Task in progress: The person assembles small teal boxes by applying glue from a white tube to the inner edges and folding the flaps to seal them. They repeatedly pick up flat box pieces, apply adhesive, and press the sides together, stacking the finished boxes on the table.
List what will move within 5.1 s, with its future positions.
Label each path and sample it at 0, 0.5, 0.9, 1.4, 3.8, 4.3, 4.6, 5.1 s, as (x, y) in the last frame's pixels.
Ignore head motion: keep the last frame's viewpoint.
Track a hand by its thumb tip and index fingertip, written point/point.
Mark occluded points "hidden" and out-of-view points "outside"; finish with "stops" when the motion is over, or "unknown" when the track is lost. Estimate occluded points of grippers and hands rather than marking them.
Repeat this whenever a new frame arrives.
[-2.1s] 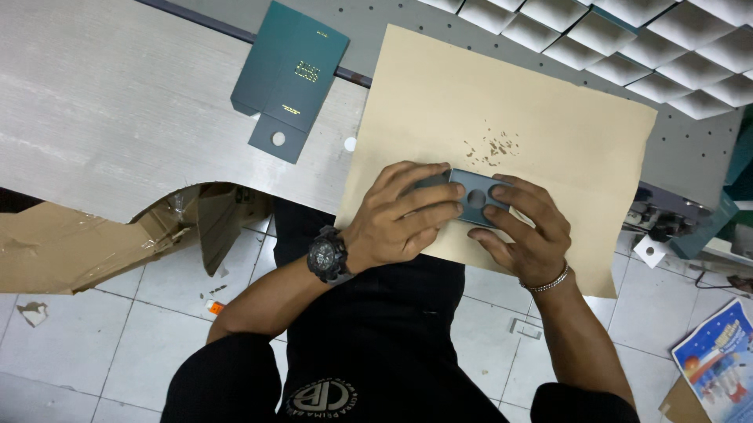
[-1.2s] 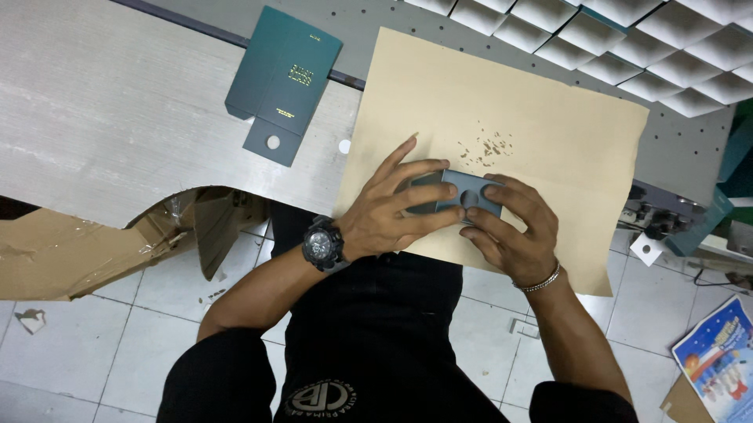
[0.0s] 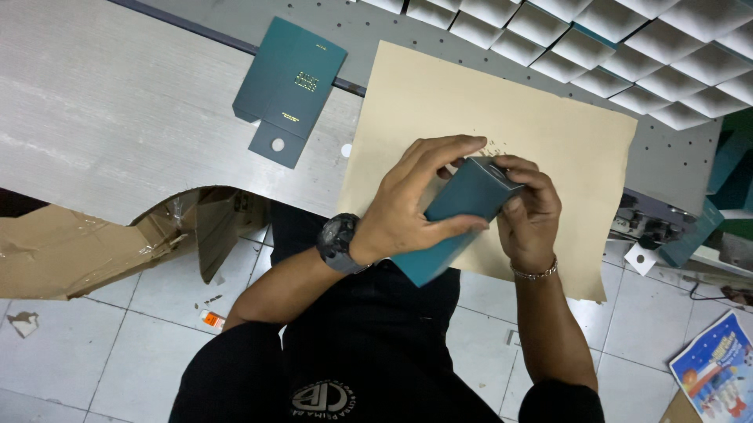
teal cardboard box with round hole: (456, 220) (456, 233) (453, 231) (440, 219) hidden hidden hidden hidden
left hand: (490, 225)/(480, 144) (467, 212)/(477, 172) (458, 196)/(462, 178) (409, 155)/(431, 147) unknown
right hand: (510, 198)/(510, 179) (493, 212)/(501, 186) (470, 240)/(505, 188) (435, 281)/(467, 199) (507, 215)/(530, 187) (514, 213)/(538, 186) (517, 213)/(543, 186) (506, 212)/(519, 197)

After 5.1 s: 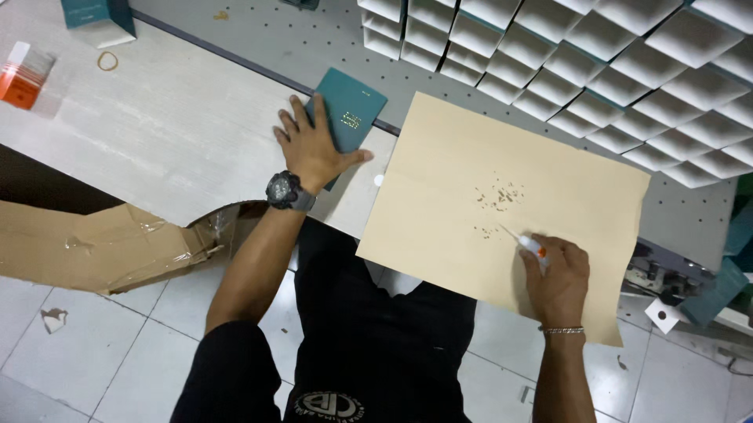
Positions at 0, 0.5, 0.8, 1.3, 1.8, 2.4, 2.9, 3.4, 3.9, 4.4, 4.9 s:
teal cardboard box with round hole: (342, 122) (411, 154) (481, 237) (508, 253) (500, 207) (480, 218) (486, 214) (486, 215) (483, 216) (474, 212) (475, 216)
left hand: (368, 156)/(315, 93) (406, 212)/(380, 125) (470, 276)/(460, 223) (453, 257)/(466, 202) (472, 235)/(473, 173) (466, 244)/(467, 214) (459, 239)/(470, 230) (461, 237)/(468, 231) (457, 237)/(466, 232) stops
right hand: (523, 250)/(536, 237) (489, 258)/(540, 205) (486, 244)/(510, 200) (525, 220)/(487, 221) (520, 259)/(517, 250) (491, 249)/(505, 235) (480, 252)/(501, 233) (483, 244)/(485, 237) (493, 250)/(511, 235) (495, 222)/(516, 187) (518, 250)/(506, 222)

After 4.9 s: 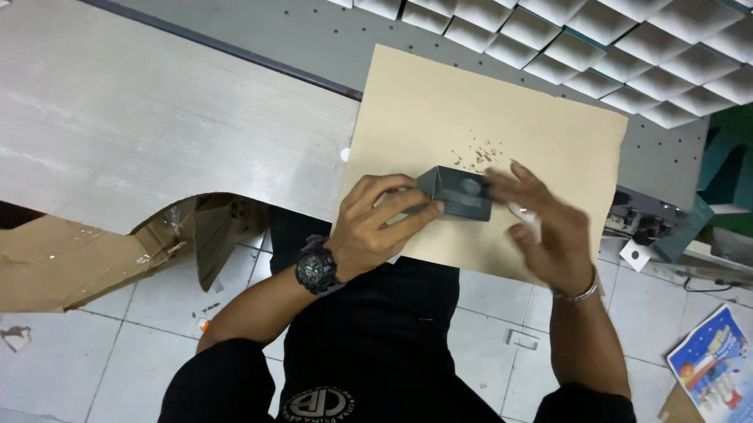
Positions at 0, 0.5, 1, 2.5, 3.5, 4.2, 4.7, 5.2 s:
white glue tube with orange label: (521, 211) (522, 207) (556, 239) (512, 212) (531, 233) (557, 233) (558, 221) (557, 233)
right hand: (506, 223)/(489, 190) (521, 215)/(532, 200) (548, 247)/(556, 230) (509, 209)/(514, 200) (528, 227)/(537, 222) (558, 225)/(566, 226) (558, 210)/(566, 212) (554, 229)/(566, 224)

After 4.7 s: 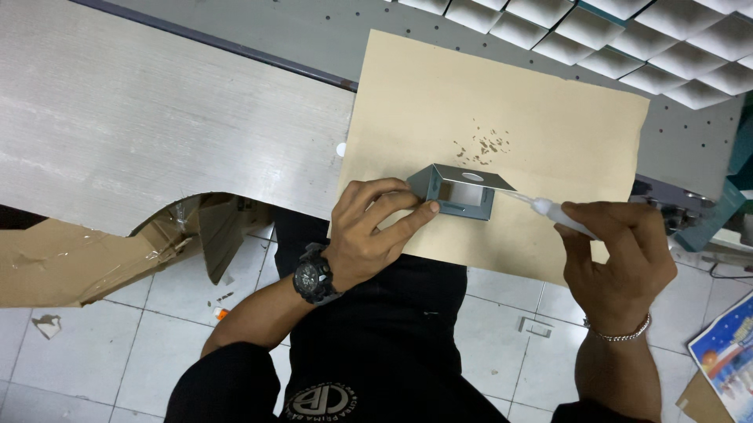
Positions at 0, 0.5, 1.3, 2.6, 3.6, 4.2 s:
white glue tube with orange label: (564, 217) (563, 230) (530, 204) stops
left hand: (425, 203)/(438, 204) (422, 202)/(437, 204) (425, 202)/(438, 203) (427, 210)/(423, 198) (428, 205)/(437, 202) (428, 206)/(438, 205)
right hand: (564, 205)/(572, 208) (560, 225)/(573, 221) (540, 187)/(509, 149) (462, 210)/(456, 197) stops

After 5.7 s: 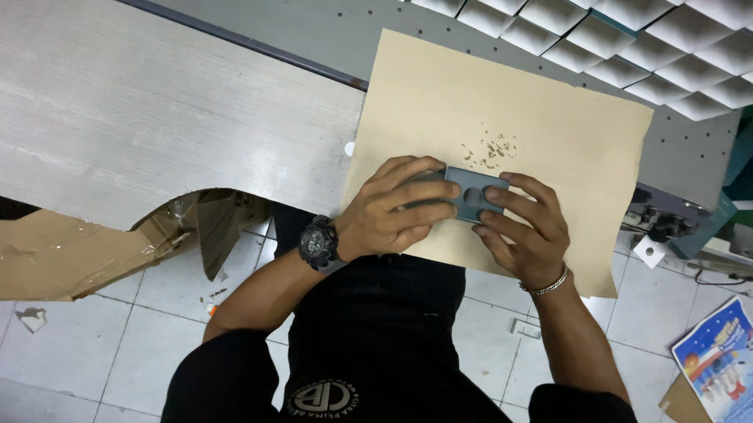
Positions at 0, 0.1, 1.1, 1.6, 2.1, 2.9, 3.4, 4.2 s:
teal cardboard box with round hole: (468, 195) (468, 194) (465, 193) (470, 197) (470, 195) (428, 168) (469, 164) (509, 166)
left hand: (441, 213)/(458, 212) (441, 213)/(459, 212) (455, 219)/(464, 214) (454, 218)/(466, 213) (454, 221)/(464, 211) (402, 177)/(401, 156) (425, 195)/(419, 131) (470, 172)/(435, 74)
right hand: (477, 226)/(481, 214) (476, 225)/(480, 215) (468, 225)/(481, 215) (467, 224)/(481, 213) (469, 224)/(484, 215) (432, 216)/(464, 161) (461, 213)/(518, 187) (498, 241)/(554, 238)

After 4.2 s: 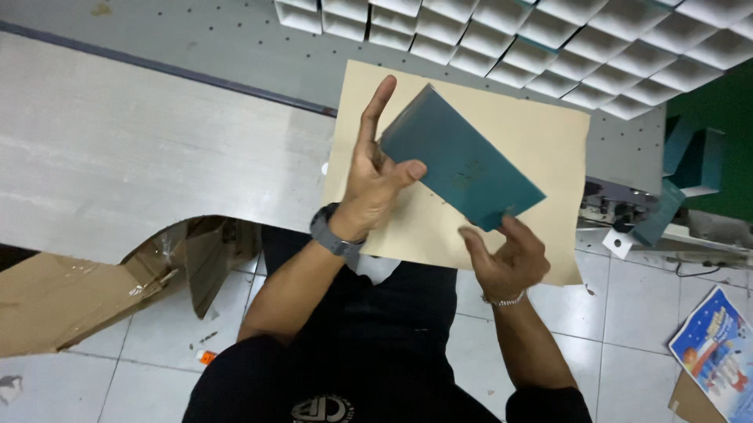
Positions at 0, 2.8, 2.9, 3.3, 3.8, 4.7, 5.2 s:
left hand: (425, 161)/(388, 87) (377, 113)/(381, 93) (357, 82)/(361, 63) (272, 2)/outside outside (200, 38)/outside (174, 91)/(56, 48)

